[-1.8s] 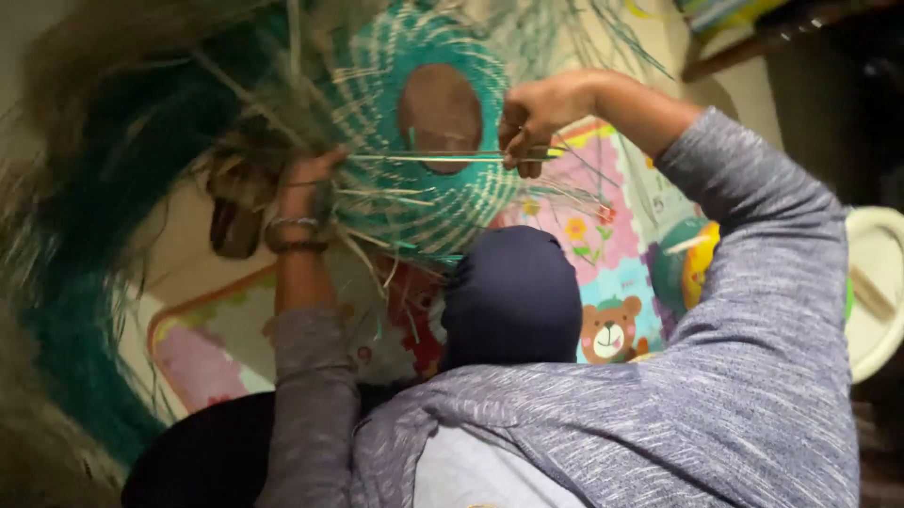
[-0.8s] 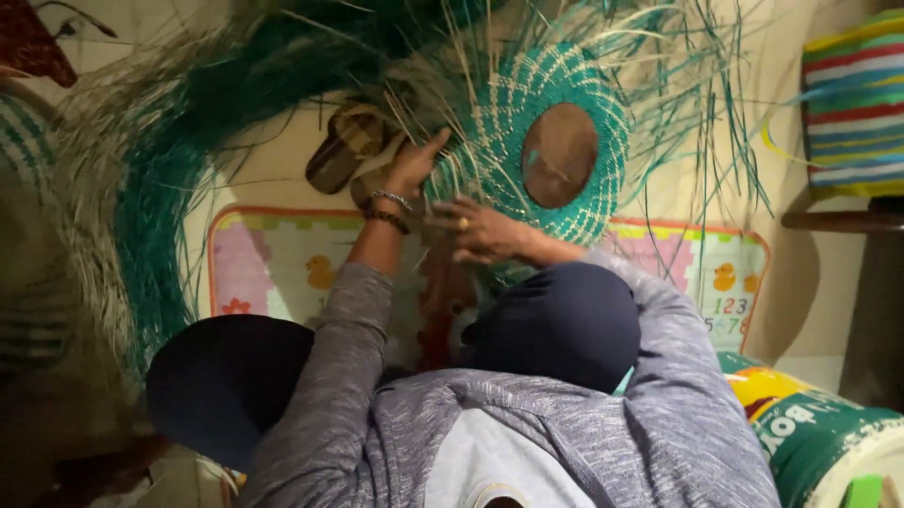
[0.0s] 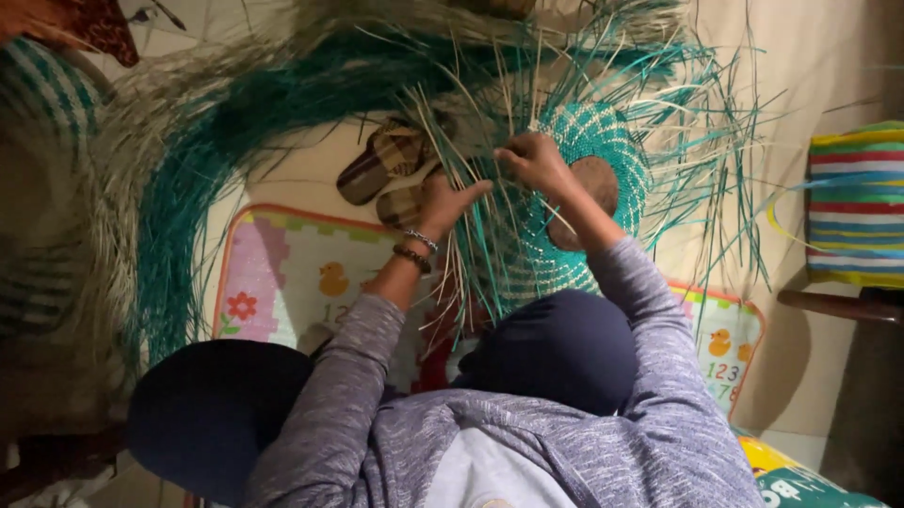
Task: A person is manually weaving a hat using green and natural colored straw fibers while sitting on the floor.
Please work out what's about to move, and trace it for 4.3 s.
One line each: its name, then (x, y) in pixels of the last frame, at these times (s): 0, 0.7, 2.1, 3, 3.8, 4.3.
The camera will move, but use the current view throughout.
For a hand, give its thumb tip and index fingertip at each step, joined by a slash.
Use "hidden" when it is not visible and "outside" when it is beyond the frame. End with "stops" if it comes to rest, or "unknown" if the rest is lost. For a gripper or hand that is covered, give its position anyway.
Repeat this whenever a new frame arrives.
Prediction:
natural straw strand: hidden hidden (448, 209) (362, 235) (408, 182) (561, 130)
left hand: (493, 184)/(470, 182) (491, 185)/(463, 196) (440, 214)/(437, 223) (349, 244)/(350, 254) (395, 159)/(397, 152) (383, 139)/(387, 139)
right hand: (495, 158)/(496, 162) (500, 83)/(506, 101) (472, 216)/(481, 230) (371, 236)/(369, 230) (422, 179)/(410, 134) (758, 137)/(770, 128)

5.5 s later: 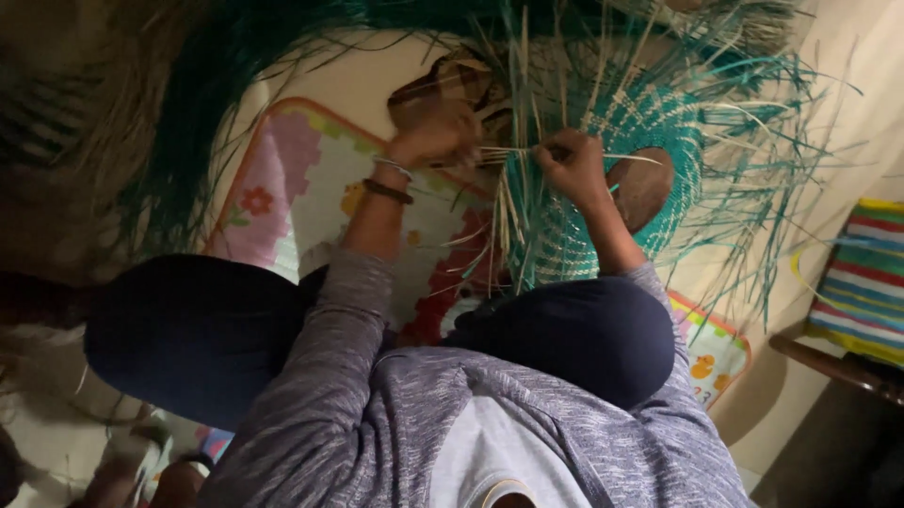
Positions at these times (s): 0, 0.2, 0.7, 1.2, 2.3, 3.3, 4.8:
green and natural woven straw hat: (614, 186) (617, 187) (633, 190) stops
natural straw strand: (565, 152) (604, 156) (628, 160) (602, 191) hidden hidden hidden
left hand: (478, 133)/(477, 137) (493, 145)/(491, 154) (522, 147)/(501, 171) (513, 151)/(497, 152) (502, 153)/(502, 153) (512, 151)/(506, 152) (522, 157)/(517, 159)
right hand: (540, 149)/(540, 147) (531, 154)/(534, 153) (550, 151)/(549, 149) (547, 154)/(586, 125) (515, 160)/(512, 148) (520, 157)/(523, 162) (541, 152)/(540, 146)

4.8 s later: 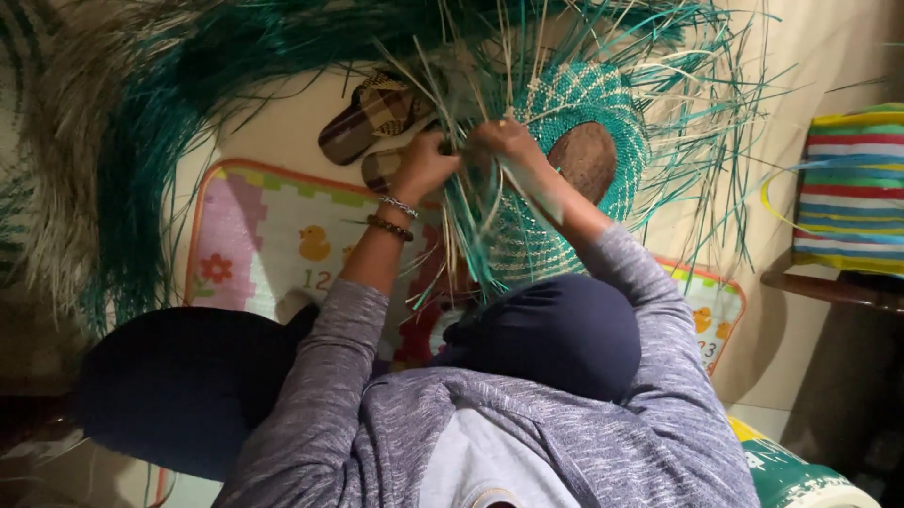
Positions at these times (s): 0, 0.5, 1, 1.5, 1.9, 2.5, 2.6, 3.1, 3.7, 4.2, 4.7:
green and natural woven straw hat: (565, 169) (564, 168) (567, 169) (564, 171) (566, 172) (565, 170) (566, 173) (565, 169) (565, 173) (584, 169) (560, 168)
left hand: (457, 159)/(454, 162) (461, 151)/(450, 164) (464, 153)/(457, 160) (472, 146)/(460, 157) (471, 148)/(459, 143) (468, 148)/(457, 164) (470, 146)/(454, 164) (482, 140)/(454, 137) (491, 145)/(469, 159) (504, 149)/(486, 140) (492, 152)/(451, 144)
right hand: (471, 150)/(469, 145) (476, 160)/(467, 155) (481, 153)/(473, 151) (477, 145)/(482, 143) (482, 147)/(473, 141) (489, 134)/(487, 156) (480, 135)/(489, 142) (497, 150)/(503, 149) (484, 169)/(485, 173) (550, 224)/(550, 226) (585, 240)/(587, 246)

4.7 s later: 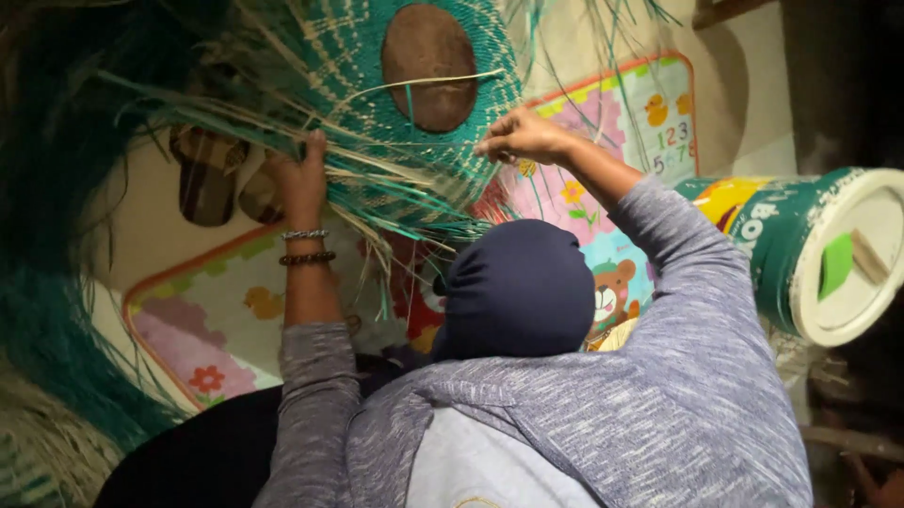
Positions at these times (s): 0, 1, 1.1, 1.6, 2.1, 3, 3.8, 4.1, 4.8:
natural straw strand: hidden hidden hidden hidden hidden (360, 109) (337, 127) (351, 104) (359, 104)
left hand: (328, 129)/(293, 143) (323, 147)/(318, 150) (319, 146)/(319, 155) (330, 153)/(324, 145) (322, 148)/(325, 152) (300, 180)/(306, 180) (303, 191)/(305, 200) (248, 220)/(253, 221) (241, 186)/(248, 193)
right hand: (480, 148)/(485, 153) (321, 135)/(320, 129) (315, 140)/(313, 136) (316, 147)/(327, 131) outside (310, 173)/(277, 174) (382, 66)/(381, 65) outside (310, 153)/(292, 143)

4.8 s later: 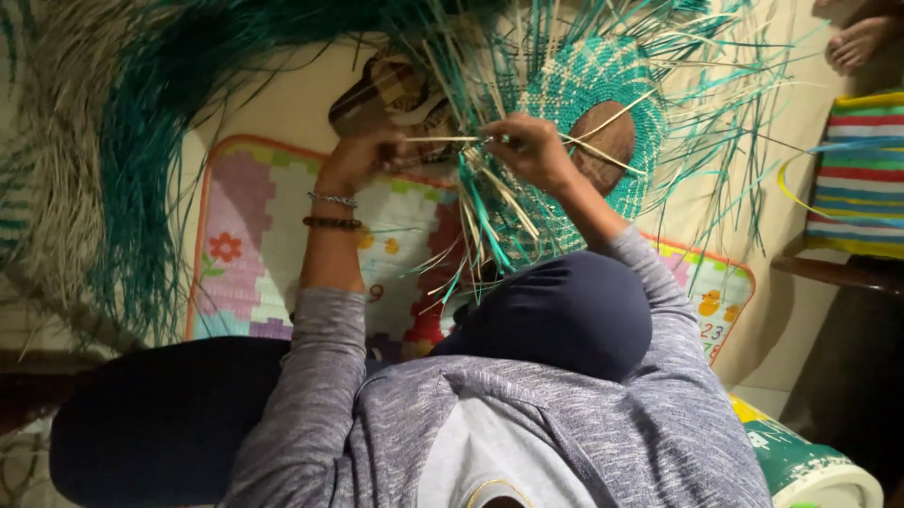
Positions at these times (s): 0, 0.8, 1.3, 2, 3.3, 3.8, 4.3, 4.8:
natural straw strand: (544, 138) (570, 139) (564, 135) hidden hidden hidden hidden hidden
left hand: (404, 132)/(402, 141) (435, 154)/(436, 156) (451, 160)/(448, 178) (452, 154)/(449, 156) (451, 160)/(457, 153) (462, 153)/(463, 159) (464, 157)/(466, 158) (470, 131)/(444, 165)
right hand: (483, 146)/(480, 130) (484, 148)/(487, 142) (483, 146)/(490, 144) (457, 163)/(470, 160) (463, 146)/(463, 145) (470, 151)/(467, 153) (471, 141)/(469, 138) (470, 183)/(486, 186)

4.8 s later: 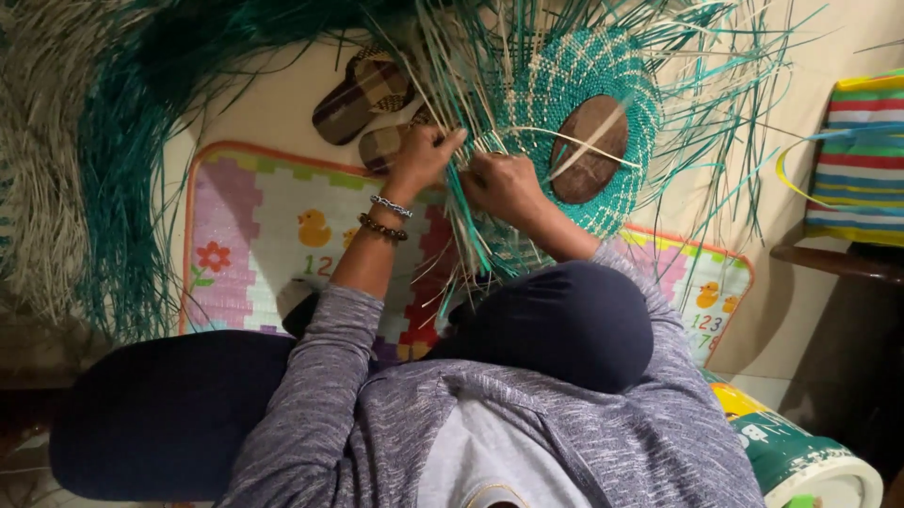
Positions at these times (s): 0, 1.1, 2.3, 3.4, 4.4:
green and natural woven straw hat: (568, 148) (549, 156) (507, 143) (535, 151) (561, 140)
left hand: (464, 125)/(438, 160) (447, 146)/(435, 158) (405, 117)/(396, 114) (451, 132)/(436, 124) (454, 134)/(455, 126)
right hand: (465, 178)/(482, 180) (553, 216)/(557, 227) outside (446, 168)/(486, 93) (530, 125)/(530, 124)

